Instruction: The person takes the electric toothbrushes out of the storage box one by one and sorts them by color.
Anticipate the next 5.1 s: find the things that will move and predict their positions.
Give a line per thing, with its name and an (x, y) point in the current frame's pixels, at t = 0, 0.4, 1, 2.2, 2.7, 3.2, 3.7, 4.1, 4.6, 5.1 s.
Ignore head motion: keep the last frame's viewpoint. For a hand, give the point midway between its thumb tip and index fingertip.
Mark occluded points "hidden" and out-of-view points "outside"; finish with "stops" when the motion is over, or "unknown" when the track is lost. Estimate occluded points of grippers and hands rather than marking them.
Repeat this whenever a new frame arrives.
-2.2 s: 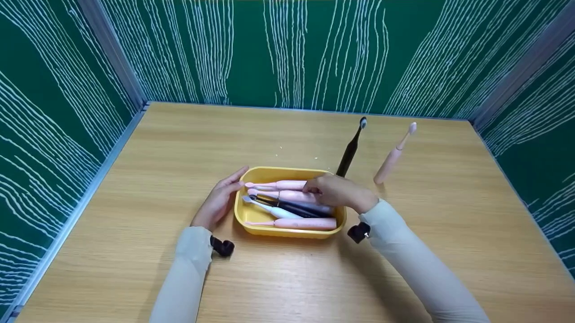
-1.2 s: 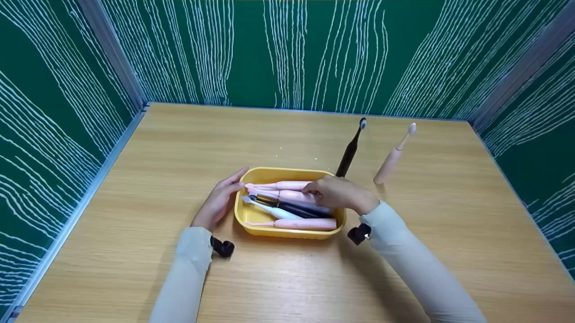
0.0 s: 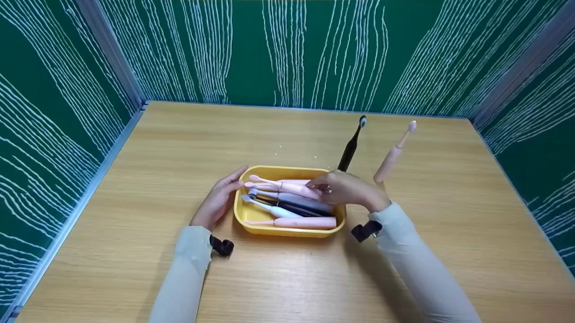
pink electric toothbrush: (291, 188) (293, 183) (297, 178) (307, 168) (323, 162) (343, 159) (364, 155) (384, 154) (399, 155) (405, 155)
right hand: (325, 195) (326, 191) (330, 186) (340, 180) (352, 176) (367, 174) (382, 171) (394, 168) (405, 167) (410, 166)

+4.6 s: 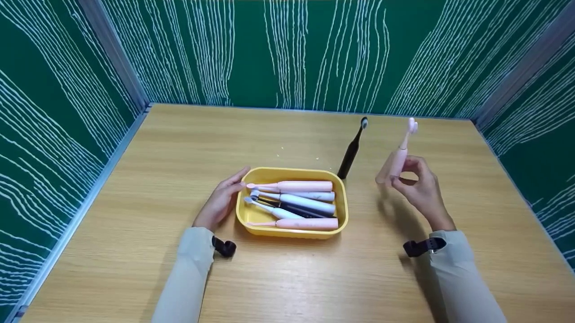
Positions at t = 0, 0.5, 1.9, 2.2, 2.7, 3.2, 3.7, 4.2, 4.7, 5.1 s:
right hand: (407, 168) (412, 167) (411, 166) (409, 167) (408, 168) (410, 168) (412, 168) (421, 163) (424, 161) (413, 161)

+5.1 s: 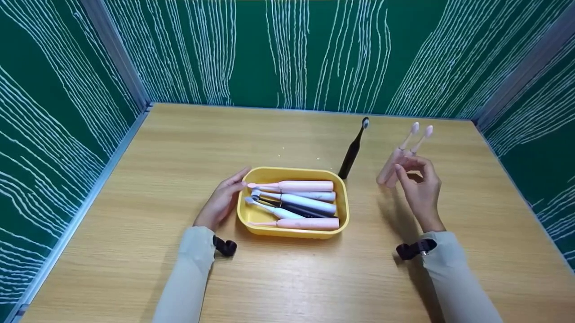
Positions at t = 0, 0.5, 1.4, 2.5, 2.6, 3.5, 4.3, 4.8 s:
right hand: (414, 161) (392, 162) (353, 176) (320, 212) (318, 214) (316, 223) stops

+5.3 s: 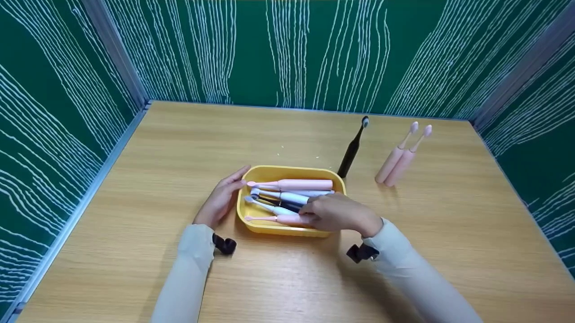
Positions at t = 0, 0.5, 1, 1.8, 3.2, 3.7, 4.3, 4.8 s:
pink electric toothbrush: (293, 220) (293, 214) (296, 205) (307, 193) (342, 175) (356, 164) (373, 154) (399, 148)
right hand: (317, 220) (321, 216) (325, 209) (337, 200) (370, 187) (381, 180) (392, 171) (410, 162)

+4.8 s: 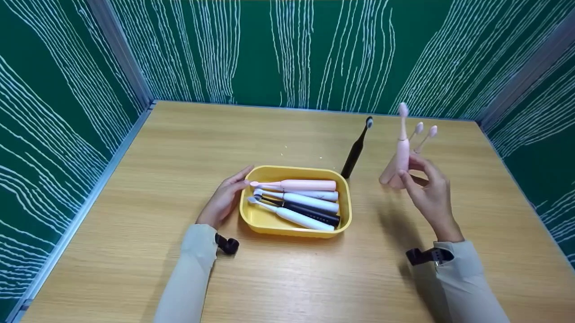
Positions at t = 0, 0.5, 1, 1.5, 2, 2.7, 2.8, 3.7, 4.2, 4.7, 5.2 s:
pink electric toothbrush: (403, 149) (424, 147) (436, 151) (433, 155) (426, 157) (423, 160) stops
right hand: (415, 163) (430, 162) (441, 160) (438, 161) (431, 164) (428, 167) (428, 168) (428, 169) (429, 168) (435, 166) (438, 165)

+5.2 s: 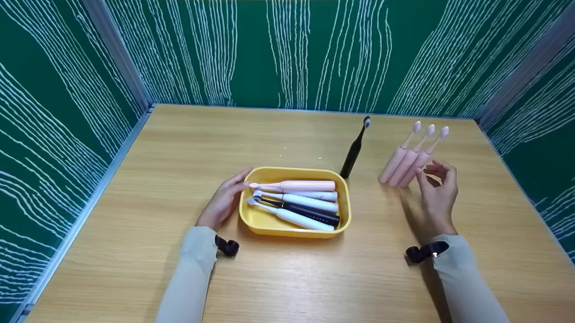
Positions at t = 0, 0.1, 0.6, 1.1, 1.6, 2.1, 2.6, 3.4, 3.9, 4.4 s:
right hand: (437, 163) (436, 163) (422, 162) (399, 163) (374, 166) (354, 170) (342, 178) (324, 187) (315, 195) (305, 205)

